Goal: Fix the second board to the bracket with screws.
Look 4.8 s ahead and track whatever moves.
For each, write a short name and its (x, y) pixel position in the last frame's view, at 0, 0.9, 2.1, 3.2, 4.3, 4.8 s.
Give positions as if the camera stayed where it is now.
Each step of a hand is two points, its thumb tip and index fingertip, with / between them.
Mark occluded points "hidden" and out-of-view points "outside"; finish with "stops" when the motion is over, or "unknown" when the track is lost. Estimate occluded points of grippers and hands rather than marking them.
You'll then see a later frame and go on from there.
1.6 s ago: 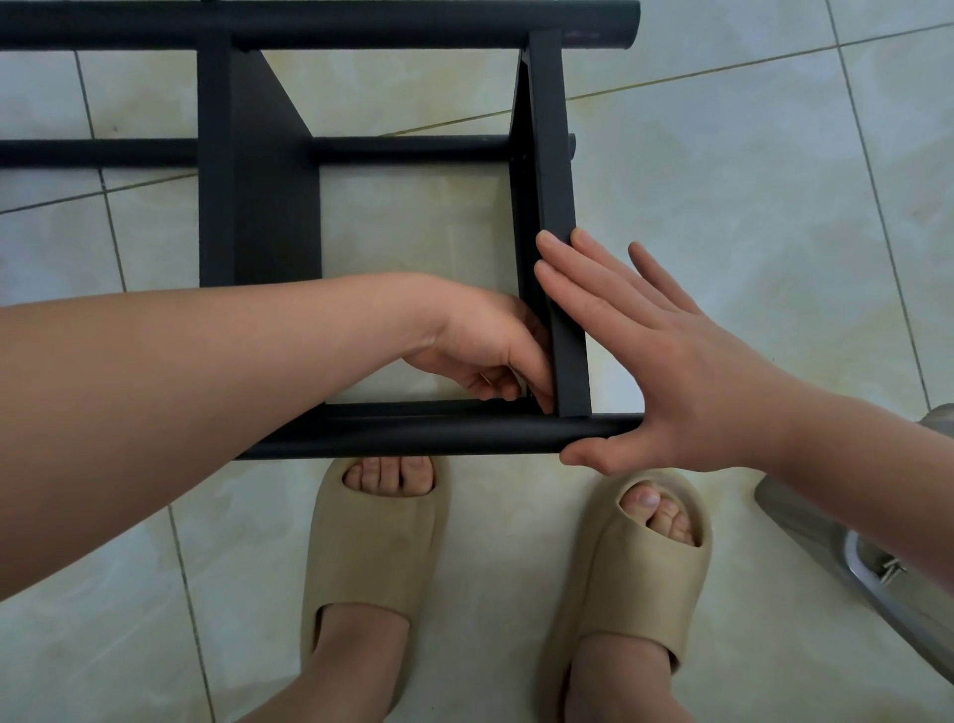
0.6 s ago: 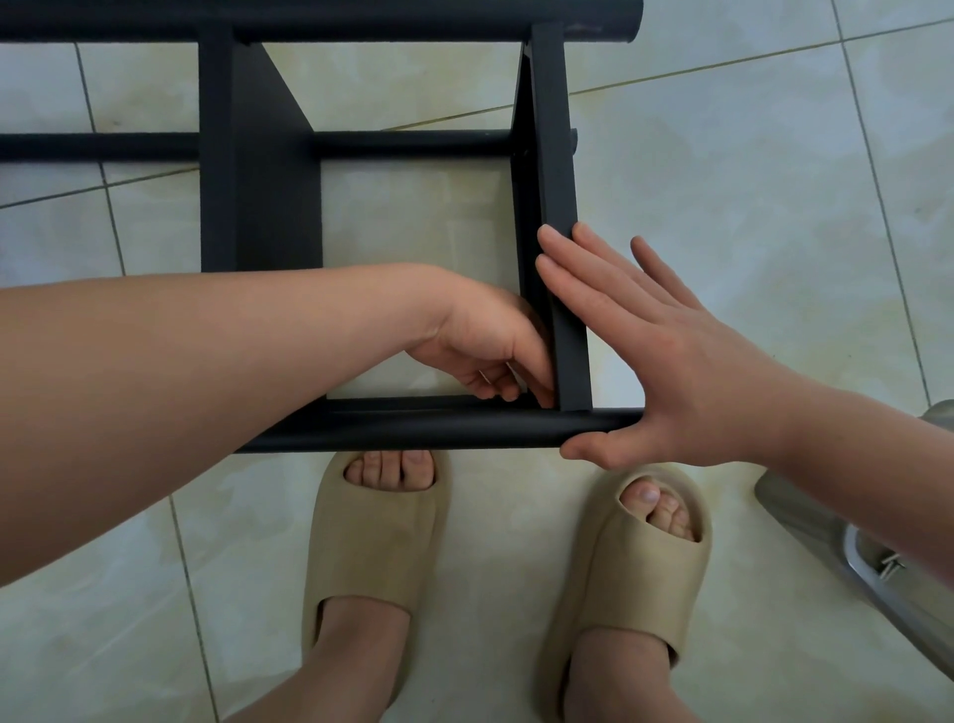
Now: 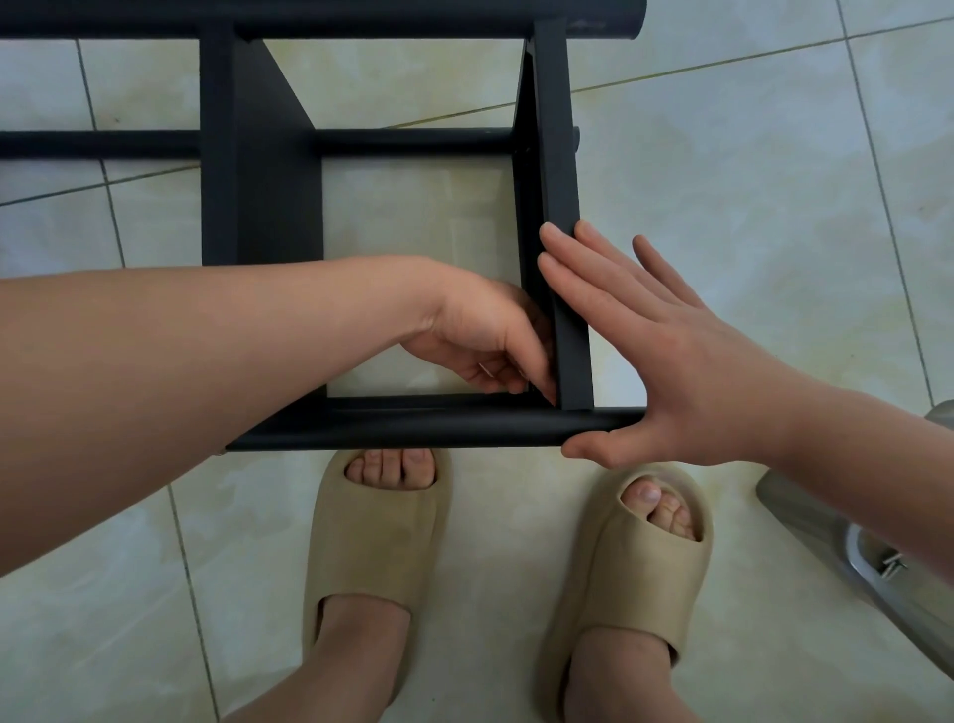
black metal rack with triangular shelves: (271, 198) (271, 197) (314, 187) (307, 210) (293, 185) (293, 185)
left hand: (544, 401)/(563, 398) (544, 399)/(560, 394) (443, 436)/(447, 384) outside (601, 269)/outside outside
right hand: (559, 442)/(546, 254) (559, 442)/(546, 254) (615, 405)/(589, 270) (725, 9)/outside unknown

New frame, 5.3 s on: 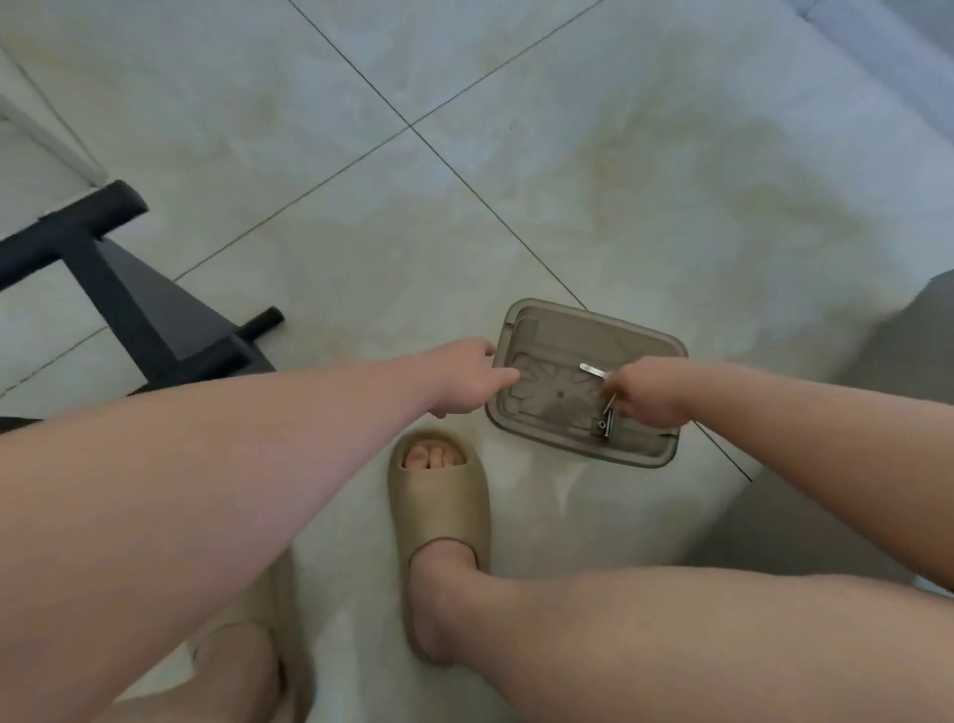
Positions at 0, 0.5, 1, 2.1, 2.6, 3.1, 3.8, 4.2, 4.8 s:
black metal rack with triangular shelves: (97, 321) (97, 321) (97, 321) (97, 321) outside outside outside outside outside
silver screw: hidden hidden hidden (75, 403) (163, 408) (150, 410) (163, 412) hidden hidden
left hand: (515, 366)/(488, 342) (518, 380)/(500, 394) (512, 381)/(493, 391) (7, 411)/(30, 442) (172, 327)/(194, 376) (176, 342)/(180, 395) (158, 340)/(187, 383) (160, 346)/(181, 392) (153, 344)/(176, 396)
right hand: (619, 401)/(598, 392) (629, 417)/(617, 421) (637, 391)/(629, 394) (99, 404)/(83, 398) (177, 389)/(168, 397) (171, 405)/(163, 411) (171, 405)/(172, 413) (171, 404)/(182, 410) (194, 399)/(179, 414)

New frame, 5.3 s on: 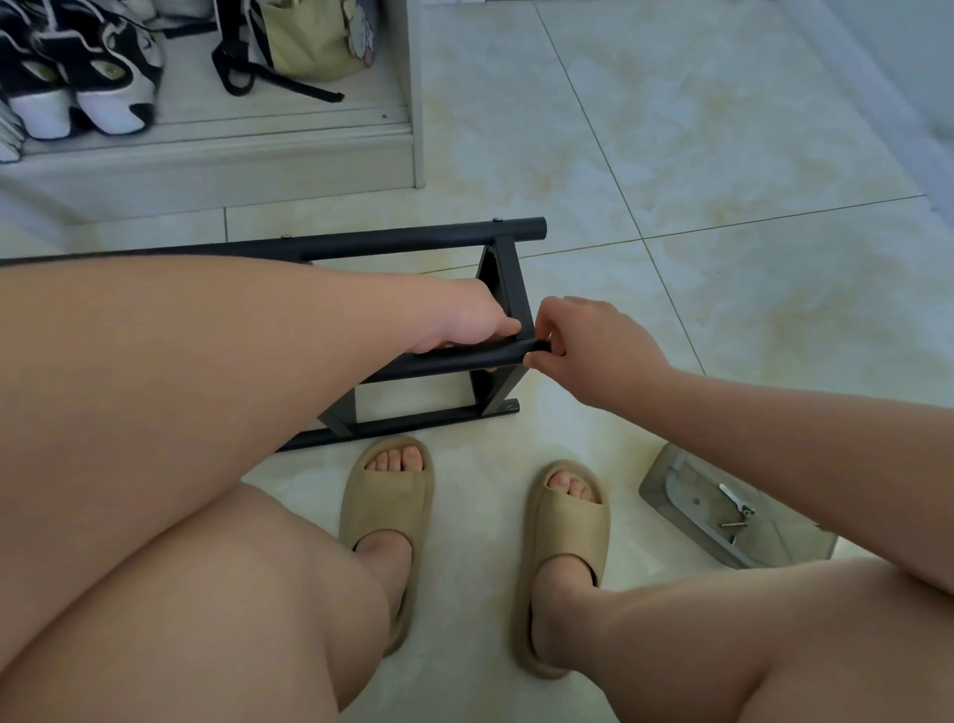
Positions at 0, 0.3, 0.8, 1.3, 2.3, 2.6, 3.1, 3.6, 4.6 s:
black metal rack with triangular shelves: (309, 328) (317, 316) (317, 316) (317, 316) (317, 316) (317, 316) (317, 316) (317, 316) (321, 359)
small metal nut: hidden hidden hidden hidden hidden (758, 443) (654, 296) hidden hidden
left hand: (516, 326)/(500, 348) (523, 296)/(513, 290) (741, 429)/(756, 361) (714, 529)/(725, 494) (699, 517)/(689, 496) (699, 416)/(678, 419) (607, 269)/(637, 327) (479, 282)/(482, 306) (506, 349)/(502, 381)
right hand: (528, 354)/(547, 342) (570, 357)/(578, 327) (789, 475)/(800, 406) (768, 536)/(751, 501) (739, 522)/(739, 517) (773, 448)/(760, 443) (673, 292)/(664, 296) (555, 316)/(550, 300) (512, 424)/(545, 369)

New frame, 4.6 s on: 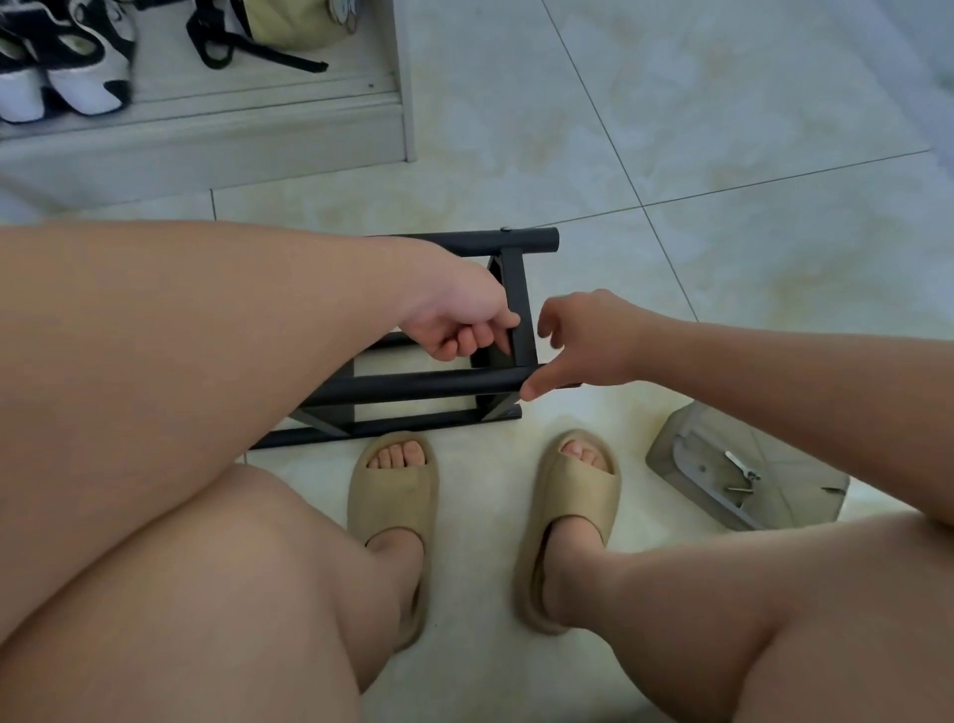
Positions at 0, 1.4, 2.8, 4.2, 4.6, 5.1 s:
left hand: (509, 321)/(506, 354) (469, 323)/(487, 330) (507, 364)/(513, 369) (508, 357)/(516, 364) stops
right hand: (517, 396)/(548, 340) (512, 392)/(502, 232) stops

